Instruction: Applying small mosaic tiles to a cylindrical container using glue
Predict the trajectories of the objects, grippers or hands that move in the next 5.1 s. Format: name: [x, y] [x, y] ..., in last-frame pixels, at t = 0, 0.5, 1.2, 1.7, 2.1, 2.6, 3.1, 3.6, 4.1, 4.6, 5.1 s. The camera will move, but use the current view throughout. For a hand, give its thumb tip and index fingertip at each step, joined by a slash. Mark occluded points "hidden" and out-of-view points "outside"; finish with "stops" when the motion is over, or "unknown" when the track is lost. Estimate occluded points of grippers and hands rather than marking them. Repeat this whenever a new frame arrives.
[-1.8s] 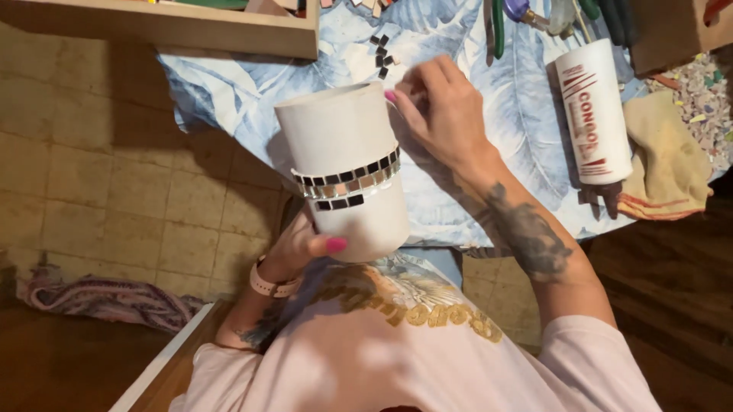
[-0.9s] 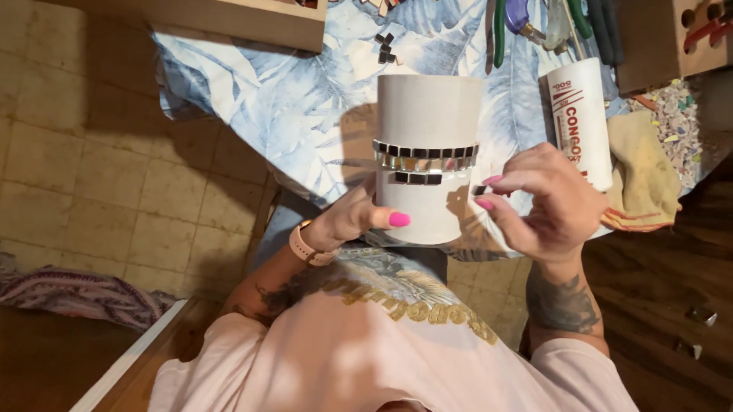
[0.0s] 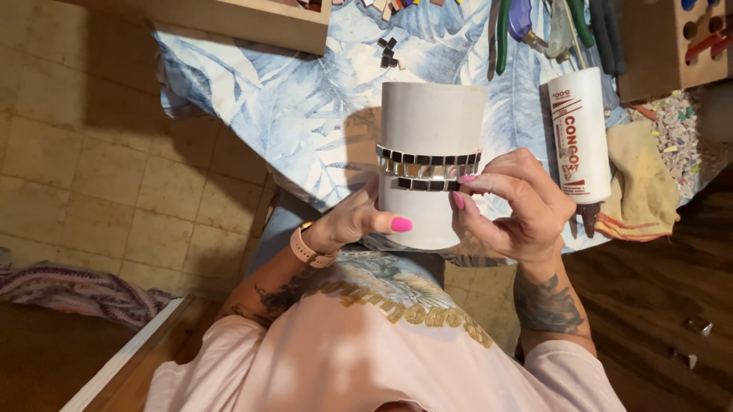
white cylindrical container with mosaic rows: [429, 165] [431, 166] [433, 167] [433, 167] [433, 167] [434, 168] [433, 170] [433, 168] [449, 181] [457, 182] [443, 176]
small black square mosaic tile: [452, 185] [457, 186] [457, 188] [457, 189] [457, 190] [456, 193] [455, 194] [455, 191] [471, 215] [479, 213] [463, 202]
left hand: [416, 223]/[438, 184] [413, 224]/[438, 191] [414, 226]/[438, 195] [415, 229]/[438, 190] [417, 227]/[441, 189] [419, 228]/[441, 187] [422, 230]/[442, 187] [422, 227]/[440, 192] [414, 251]/[428, 229] [398, 219]/[424, 241] [403, 232]/[415, 233]
right hand: [456, 188]/[467, 181] [456, 191]/[466, 184] [455, 192]/[466, 184] [454, 192]/[466, 184] [454, 193]/[466, 185] [467, 199]/[481, 186] [467, 196]/[461, 198] [465, 194]/[461, 196] [457, 77]/[451, 72] [373, 76]/[370, 57] [397, 53]/[401, 53]

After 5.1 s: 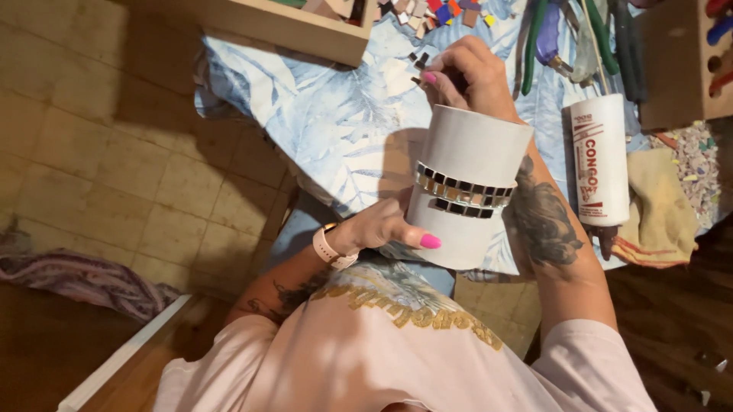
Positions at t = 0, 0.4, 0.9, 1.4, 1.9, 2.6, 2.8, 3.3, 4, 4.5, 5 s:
white cylindrical container with mosaic rows: [466, 188] [466, 187] [470, 186] [453, 185] [442, 191] [449, 190] [451, 190] [457, 193] [464, 193] [471, 195] [475, 194]
small black square mosaic tile: [486, 214] [486, 214] [481, 210] [460, 207] [450, 212] [458, 212] [460, 213] [465, 214] [473, 216] [479, 219] [483, 218]
small black square mosaic tile: [430, 79] [435, 79] [464, 140] [501, 215] [496, 211] [501, 212] [500, 213] [500, 215] [499, 217] [489, 221] [492, 219]
left hand: [423, 240]/[437, 242] [421, 230]/[438, 241] [430, 239]/[460, 194] [409, 245]/[428, 220] [388, 246]/[394, 238] [397, 244]/[407, 230] [401, 243]/[411, 226] [408, 243]/[421, 219] [423, 244]/[443, 209] [438, 243]/[463, 201] [440, 244]/[467, 199]
right hand: [430, 69]/[434, 69] [414, 79]/[424, 73] [563, 142]/[576, 141] [504, 218]/[515, 212] [501, 218]/[519, 210] [508, 217]/[520, 211] [505, 218]/[519, 212] [504, 219]/[519, 214] [504, 221]/[517, 215] [520, 230]/[530, 218] [512, 233]/[515, 227]

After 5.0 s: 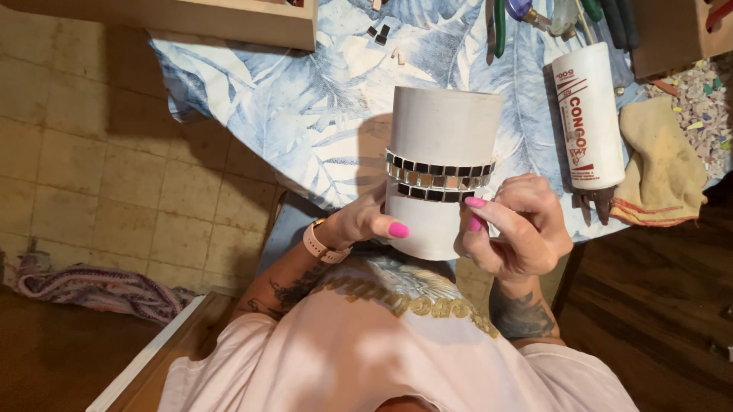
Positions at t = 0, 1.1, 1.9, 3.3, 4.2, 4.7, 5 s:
white cylindrical container with mosaic rows: [441, 173] [446, 187] [454, 211] [476, 209] [435, 171] [430, 162] [427, 162]
small black square mosaic tile: [451, 197] [466, 210] [482, 265] [464, 243] [439, 189] [429, 179] [425, 180]
small black square mosaic tile: [466, 196] [481, 210] [495, 267] [484, 247] [454, 189] [444, 181] [440, 181]
white glue bottle with brown nozzle: [588, 121] [588, 121] [588, 121] [588, 121] [674, 105] [682, 245] [664, 253]
left hand: [408, 229]/[435, 179] [432, 250]/[457, 197] [453, 307]/[472, 260] [471, 303]/[485, 235] [431, 236]/[446, 185] [418, 229]/[441, 195] [414, 229]/[438, 198]
right hand: [471, 212]/[473, 205] [546, 210]/[524, 216] [502, 200]/[487, 218] [494, 287]/[470, 216] [615, 156]/[623, 130] [608, 289]/outside [582, 288]/[665, 221]

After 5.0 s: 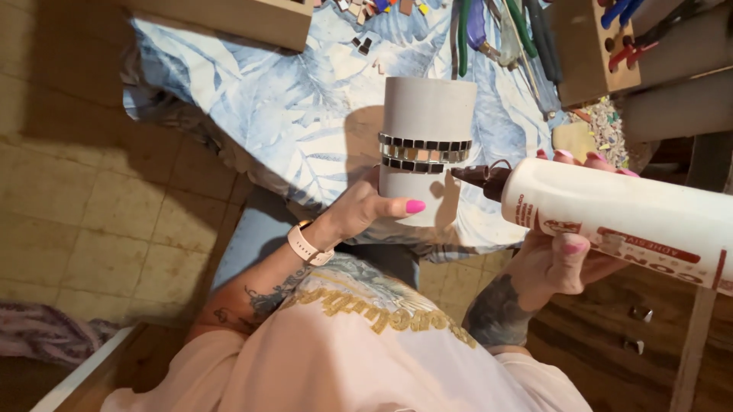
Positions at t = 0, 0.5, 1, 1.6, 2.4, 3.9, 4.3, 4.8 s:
white glue bottle with brown nozzle: [619, 223] [644, 191] [625, 221] [607, 215] [606, 221] [605, 225] [605, 223] [611, 223]
right hand: [577, 236]/[630, 181] [627, 220]/[665, 150] [561, 236]/[657, 213] [551, 227]/[611, 180] [552, 233]/[615, 188] [557, 237]/[614, 191] [557, 236]/[613, 191] [567, 233]/[622, 193]

